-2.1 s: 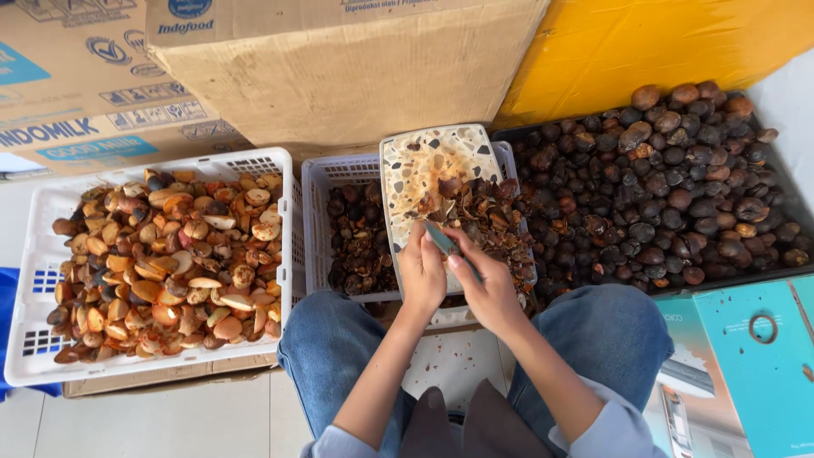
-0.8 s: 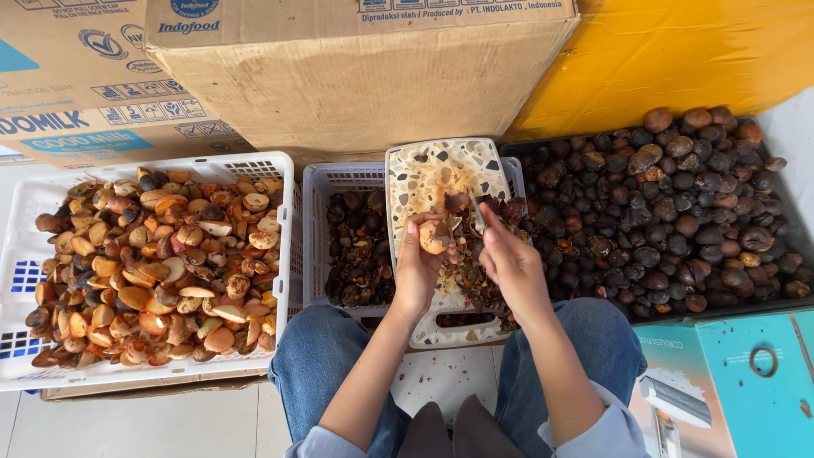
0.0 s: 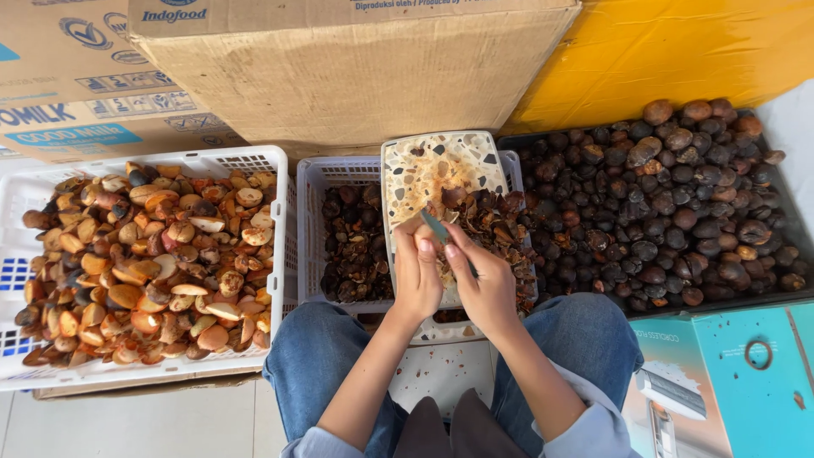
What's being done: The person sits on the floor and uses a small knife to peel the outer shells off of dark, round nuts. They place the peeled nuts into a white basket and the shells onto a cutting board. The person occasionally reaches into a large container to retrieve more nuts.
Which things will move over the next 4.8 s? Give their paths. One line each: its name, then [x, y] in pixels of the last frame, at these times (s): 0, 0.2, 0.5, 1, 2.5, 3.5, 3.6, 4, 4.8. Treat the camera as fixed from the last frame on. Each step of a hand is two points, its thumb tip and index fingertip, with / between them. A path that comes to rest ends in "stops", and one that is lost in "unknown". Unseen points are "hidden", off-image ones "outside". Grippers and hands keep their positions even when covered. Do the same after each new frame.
small teal knife: [446, 239] [446, 239] [439, 249] [434, 255] [434, 251] [445, 246] stops
left hand: [416, 237]/[428, 218] [410, 237]/[424, 216] [408, 233]/[415, 223] [409, 233]/[413, 226] [414, 240]/[414, 235] [427, 248]/[414, 233] [420, 244]/[413, 229] [440, 241]/[426, 205] [447, 250]/[431, 215]
right hand: [454, 247]/[444, 218] [457, 250]/[443, 221] [447, 258]/[438, 224] [440, 263]/[433, 223] [439, 262]/[434, 228] [447, 243]/[427, 241] [445, 246]/[427, 234] [449, 249]/[445, 215] [450, 245]/[445, 212]

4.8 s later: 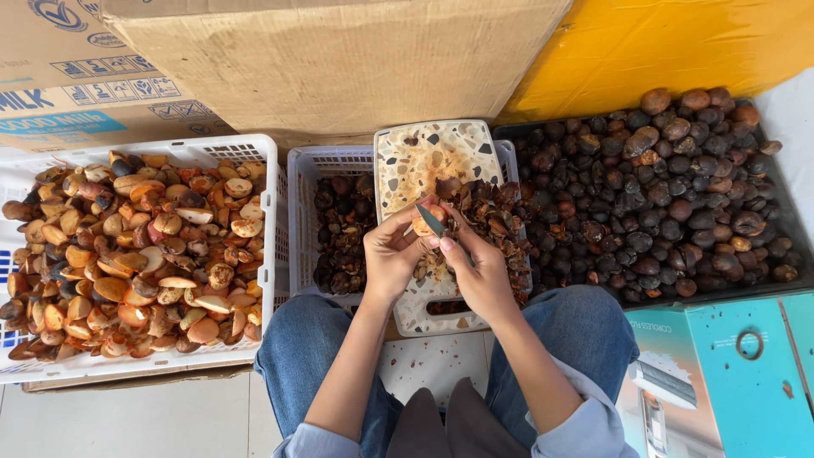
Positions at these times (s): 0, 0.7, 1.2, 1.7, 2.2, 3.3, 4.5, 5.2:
left hand: [443, 240]/[426, 205] [442, 237]/[422, 202] [448, 236]/[440, 198] [441, 242]/[425, 199] [439, 239]/[423, 200] [440, 234]/[425, 199] [422, 221]/[430, 199] [402, 214]/[431, 211]
right hand: [446, 235]/[440, 202] [448, 240]/[446, 207] [453, 238]/[447, 204] [440, 243]/[435, 203] [448, 247]/[447, 210] [449, 238]/[440, 202] [449, 238]/[449, 209] [433, 249]/[436, 214]

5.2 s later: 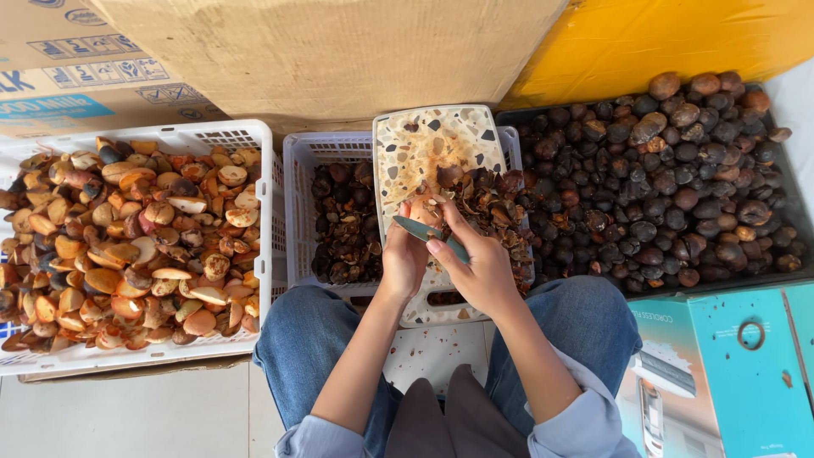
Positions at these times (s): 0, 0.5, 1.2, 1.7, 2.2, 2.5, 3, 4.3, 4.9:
small teal knife: [435, 237] [433, 238] [430, 240] [439, 228] [464, 238] [486, 242] [462, 261] [438, 280] [435, 272]
peeled tan nut: [426, 212] [420, 217] [418, 219] [424, 225] [413, 228] [389, 263] [393, 289] [424, 264] [423, 259]
left hand: [403, 205]/[434, 202] [405, 204]/[434, 208] [408, 205]/[434, 217] [409, 209]/[434, 209] [388, 213]/[429, 225] [406, 267]/[383, 244] [415, 293]/[389, 271] [422, 273]/[415, 257] [422, 264]/[411, 253]
right hand: [436, 242]/[440, 205] [435, 248]/[430, 209] [430, 243]/[422, 208] [444, 231]/[431, 213] [465, 250]/[467, 238] [497, 274]/[486, 233] [474, 290]/[461, 260] [438, 304]/[448, 305] [437, 292]/[448, 286]

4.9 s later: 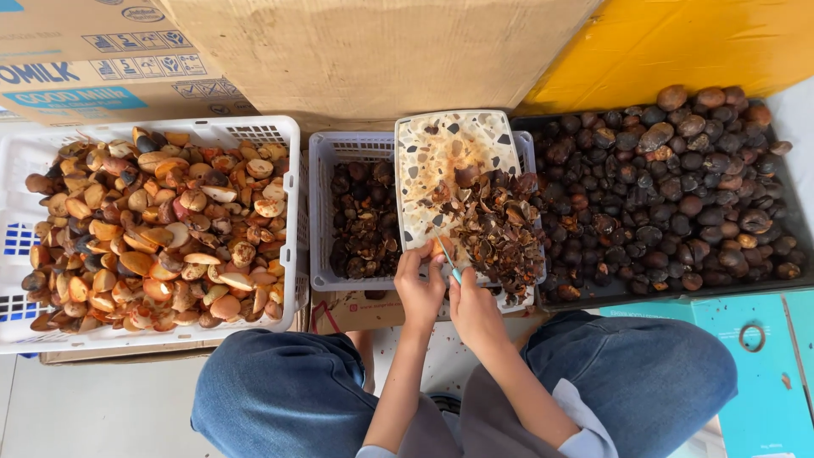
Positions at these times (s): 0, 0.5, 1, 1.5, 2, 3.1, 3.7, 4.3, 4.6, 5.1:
small teal knife: [452, 263] [450, 263] [453, 272] [466, 271] [457, 270] [447, 264] [495, 278] [553, 299] [514, 300] [458, 283]
peeled tan nut: [441, 249] [442, 249] [437, 252] [436, 248] [435, 253] [431, 250] [434, 239] [447, 257] [431, 278] [428, 265]
cut nut half with pale face: hidden hidden [482, 260] [482, 260] [482, 260] [482, 260] [455, 254] [450, 246] stops
left hand: [440, 254]/[431, 243] [439, 254]/[431, 246] [440, 257]/[434, 249] [436, 257]/[434, 241] [435, 263]/[429, 248] [434, 263]/[429, 255] [444, 254]/[431, 226] [455, 269]/[464, 272] [434, 288]/[429, 285] [415, 268]/[417, 258]
right hand: [453, 282]/[463, 277] [448, 276]/[460, 277] [443, 273]/[456, 269] [471, 286]/[463, 292] [469, 289]/[459, 294] [444, 273]/[454, 272] [487, 303]/[492, 301] [534, 316]/[530, 327] [497, 322]/[500, 331] [462, 293]/[464, 289]

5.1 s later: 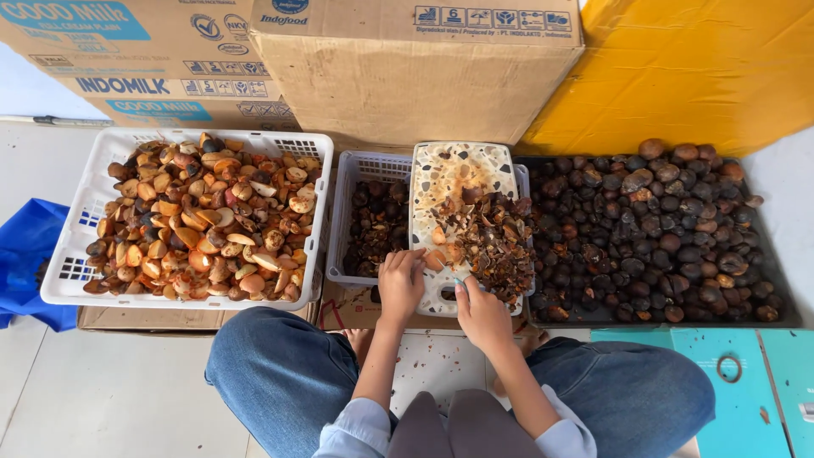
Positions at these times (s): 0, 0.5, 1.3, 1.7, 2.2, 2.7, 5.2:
small teal knife: [458, 281] [454, 276] [449, 275] [446, 275] [488, 296] [447, 242] [427, 247]
left hand: [422, 263]/[424, 254] [431, 264]/[427, 255] [432, 265]/[425, 261] [431, 273]/[420, 267] [447, 275]/[444, 253] [421, 260]/[415, 258] unknown
right hand: [460, 288]/[462, 289] [459, 287]/[463, 287] [447, 282]/[459, 287] [438, 286]/[452, 288] [484, 311]/[486, 303] [457, 259]/[460, 251] [413, 263]/[422, 274]

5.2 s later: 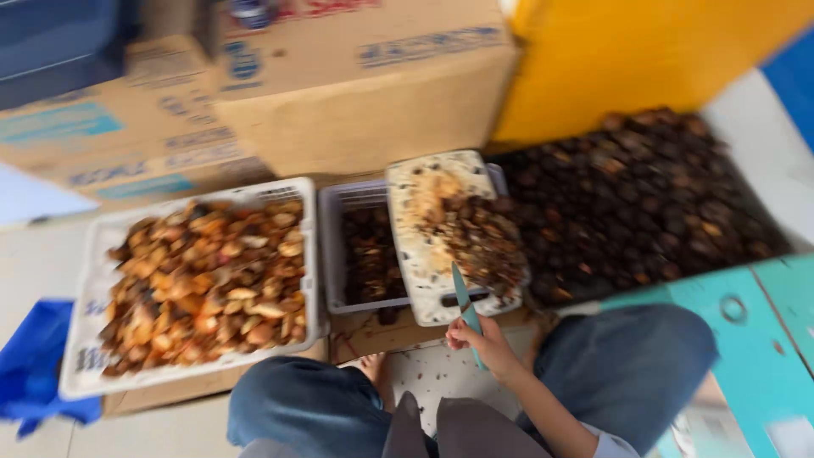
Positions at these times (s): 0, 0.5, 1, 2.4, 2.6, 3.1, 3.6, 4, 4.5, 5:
small teal knife: [467, 312] [628, 314] [694, 322] outside outside outside outside [802, 392] [780, 369] [633, 339]
dark round unpeeled nut: hidden hidden hidden hidden hidden hidden hidden hidden [715, 253] [598, 318]
right hand: [452, 327]/[461, 339] [597, 323]/[605, 333] [688, 349]/[697, 351] outside outside [807, 412]/[807, 423] [792, 408]/[793, 416] [781, 394]/[785, 403] [764, 374]/[757, 378] [649, 341]/[620, 320]

